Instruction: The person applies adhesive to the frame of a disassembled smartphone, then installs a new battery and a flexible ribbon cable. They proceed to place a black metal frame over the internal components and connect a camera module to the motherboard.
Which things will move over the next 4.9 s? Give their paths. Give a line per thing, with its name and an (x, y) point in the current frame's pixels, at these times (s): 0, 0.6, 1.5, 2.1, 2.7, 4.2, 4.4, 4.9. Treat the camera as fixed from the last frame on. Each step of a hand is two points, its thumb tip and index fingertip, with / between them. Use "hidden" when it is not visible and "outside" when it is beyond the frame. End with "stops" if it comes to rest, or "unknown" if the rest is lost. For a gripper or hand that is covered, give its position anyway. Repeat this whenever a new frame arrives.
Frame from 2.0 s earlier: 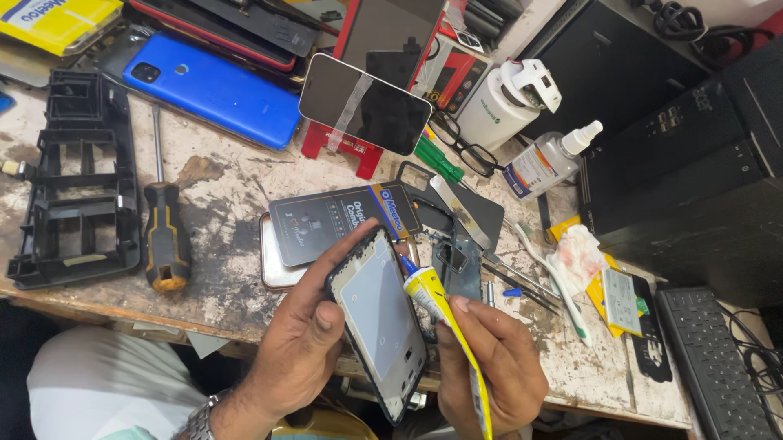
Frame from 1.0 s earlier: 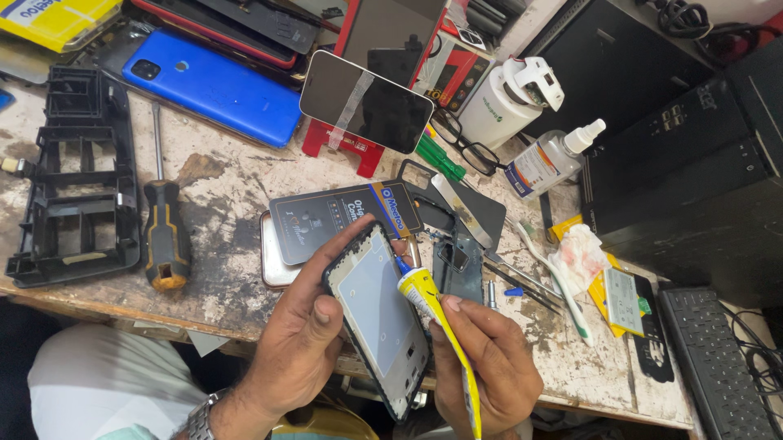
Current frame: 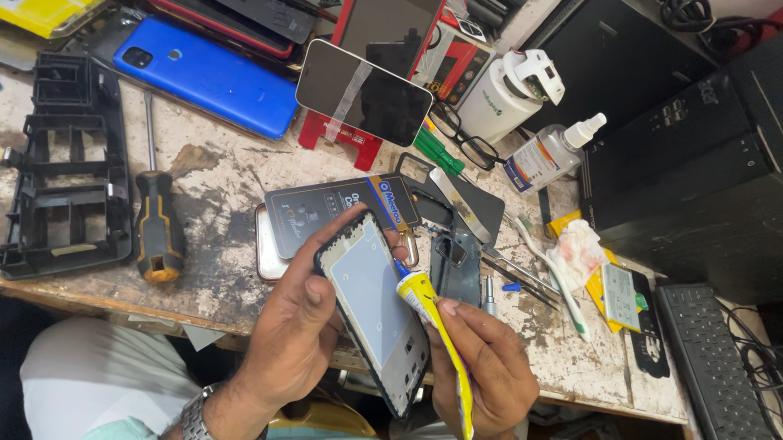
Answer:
smartphone chassis with pale blue panel: (373, 312) (370, 310) (368, 306) (368, 302) (363, 297) (359, 287) stops
yellow glue tube: (448, 340) (447, 345) (452, 358) (459, 366) (464, 373) (487, 397) (489, 396) (499, 399)
left hand: (312, 280)/(356, 214) (309, 275)/(352, 211) (306, 265)/(347, 207) (302, 258)/(345, 207) (293, 251)/(340, 205) (294, 251)/(336, 195) stops
right hand: (431, 321)/(448, 306) (434, 327)/(447, 309) (440, 335)/(451, 323) (441, 344)/(454, 330) (448, 355)/(461, 340) (470, 380)/(484, 364) (474, 378)/(487, 365) (482, 381)/(494, 366)

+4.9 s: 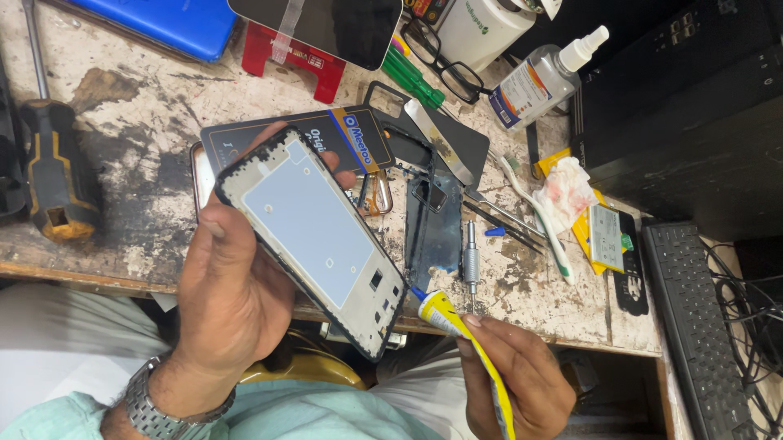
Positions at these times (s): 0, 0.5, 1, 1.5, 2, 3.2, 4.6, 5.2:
smartphone chassis with pale blue panel: (312, 241) (307, 244) (292, 248) (289, 278) (294, 272) (296, 351) (358, 385) (362, 385)
yellow glue tube: (480, 353) (542, 350) (578, 322) (595, 296) (561, 311) (420, 316) (471, 337) (473, 338)
small blue glue cap: (495, 231) (495, 231) (495, 231) (495, 231) (495, 231) (495, 231) (538, 240) (523, 253)
left hand: (216, 206)/(280, 132) (181, 194)/(282, 139) (124, 170)/(286, 128) (136, 157)/(294, 118) (188, 145)/(326, 129) (242, 215)/(377, 248) (345, 250)/(436, 306) (348, 249)/(437, 308)
right hand: (462, 335)/(475, 320) (523, 322)/(540, 318) (568, 309)/(581, 305) (590, 298)/(603, 262) (543, 298)/(558, 264) (402, 336)/(407, 305) (555, 248)/(554, 226) (541, 258)/(531, 239)

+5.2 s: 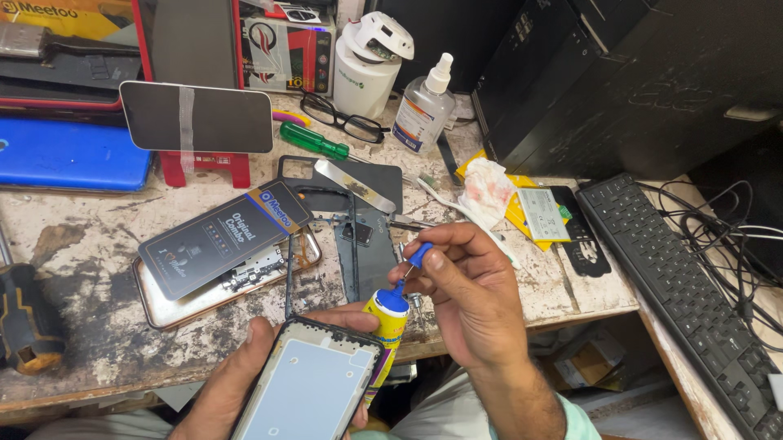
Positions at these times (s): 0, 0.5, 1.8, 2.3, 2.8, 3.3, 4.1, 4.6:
smartphone chassis with pale blue panel: (298, 414) (305, 413) (195, 335) (81, 354) (78, 385) (96, 338) (179, 277) (193, 286)
yellow glue tube: (383, 342) (388, 342) (445, 231) (442, 269) stops
small blue glue cap: (418, 255) (402, 268) (427, 199) stops
yellow-backed phone display with ribbon cable: (225, 240) (225, 240) (225, 240) (225, 240) (196, 254) (226, 166) (438, 275) (433, 308)
left hand: (252, 304)/(363, 327) (249, 308)/(362, 321) (35, 290)/(206, 228) outside/(57, 253) outside/(71, 275) outside/(75, 249) (133, 208)/(112, 193) (183, 229)/(124, 195)
right hand: (435, 254)/(425, 240) (414, 289)/(408, 246) (427, 236)/(442, 200) (390, 270)/(384, 247) (237, 276)/(168, 226) (243, 175)/(203, 117) (497, 224)/(409, 224) (495, 262)/(404, 257)

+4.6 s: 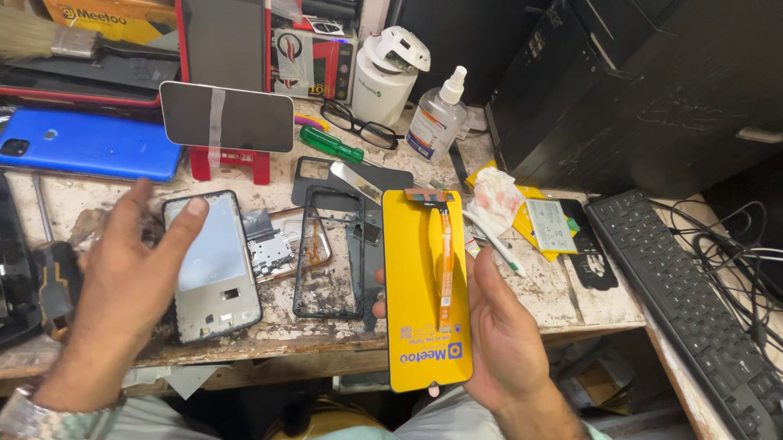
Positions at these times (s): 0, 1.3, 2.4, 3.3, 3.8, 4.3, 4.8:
yellow-backed phone display with ribbon cable: (427, 290) (314, 430) (325, 420) (336, 416) (338, 437) outside outside
left hand: (200, 208)/(149, 175) (314, 345)/(331, 332) (327, 352)/(333, 326) (324, 360)/(340, 319) (333, 385)/(358, 341) (324, 403)/(351, 336) (333, 359)/(346, 394)
right hand: (489, 252)/(403, 244) (343, 337)/(353, 319) (343, 336)/(356, 323) (394, 376)/(396, 367) (555, 241)/(589, 204) (398, 363)/(384, 336) (397, 359)/(379, 332)

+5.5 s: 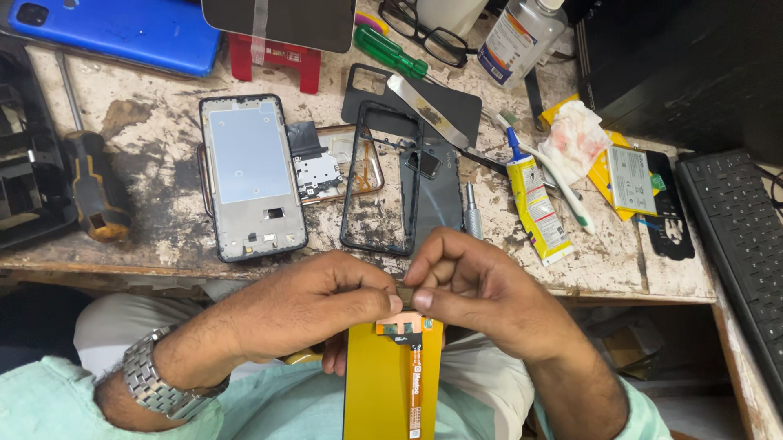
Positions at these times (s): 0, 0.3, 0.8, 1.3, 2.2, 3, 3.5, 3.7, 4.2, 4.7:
smartphone chassis with pale blue panel: (252, 176) (252, 176) (252, 176) (252, 176) (252, 176) (252, 176) (252, 176) (252, 176) (268, 187) (265, 180)
yellow-backed phone display with ribbon cable: (391, 397) (388, 398) (391, 399) (388, 403) (406, 358) (532, 325) (446, 112) (405, 92) (398, 99) (406, 106)
left hand: (390, 298)/(396, 330) (391, 299)/(389, 332) (395, 312)/(391, 341) (389, 323)/(387, 340) (377, 268)/(382, 295) (372, 281)/(407, 290) (62, 264)/(149, 217) (63, 238)/(178, 214) (184, 216)/(224, 196) (205, 214)/(219, 190)
right hand: (422, 298)/(414, 283) (415, 301)/(408, 281) (419, 307)/(413, 281) (408, 328)/(405, 287) (457, 304)/(486, 262) (403, 363)/(481, 213) (436, 145)/(376, 106) (396, 115)/(337, 93) (392, 120)/(328, 100) (395, 139)/(335, 98)

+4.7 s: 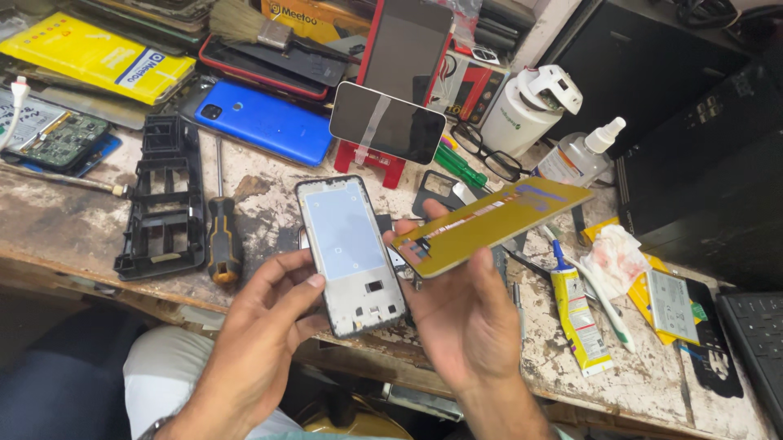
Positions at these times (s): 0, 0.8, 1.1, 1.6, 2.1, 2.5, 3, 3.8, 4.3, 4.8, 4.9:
smartphone chassis with pale blue panel: (349, 255) (320, 276) (306, 278) (446, 235) (471, 210) (341, 245) (374, 240) (407, 252) (414, 280) stops
yellow-backed phone display with ribbon cable: (493, 225) (533, 252) (555, 214) (617, 294) (557, 289) (512, 286) (511, 301) (485, 296) (435, 285) (428, 288) (429, 289)
left hand: (309, 278)/(318, 260) (309, 326)/(288, 205) (305, 330)/(297, 206) (402, 310)/(366, 188) (397, 285)/(339, 184) (324, 329)/(309, 182) (369, 336)/(349, 178) (394, 357)/(370, 195) (408, 387)/(389, 227) (409, 392)/(396, 230) (409, 390)/(396, 231)
right hand: (487, 250)/(433, 207) (542, 303)/(477, 216) (533, 297)/(558, 216) (607, 345)/(626, 251) unknown

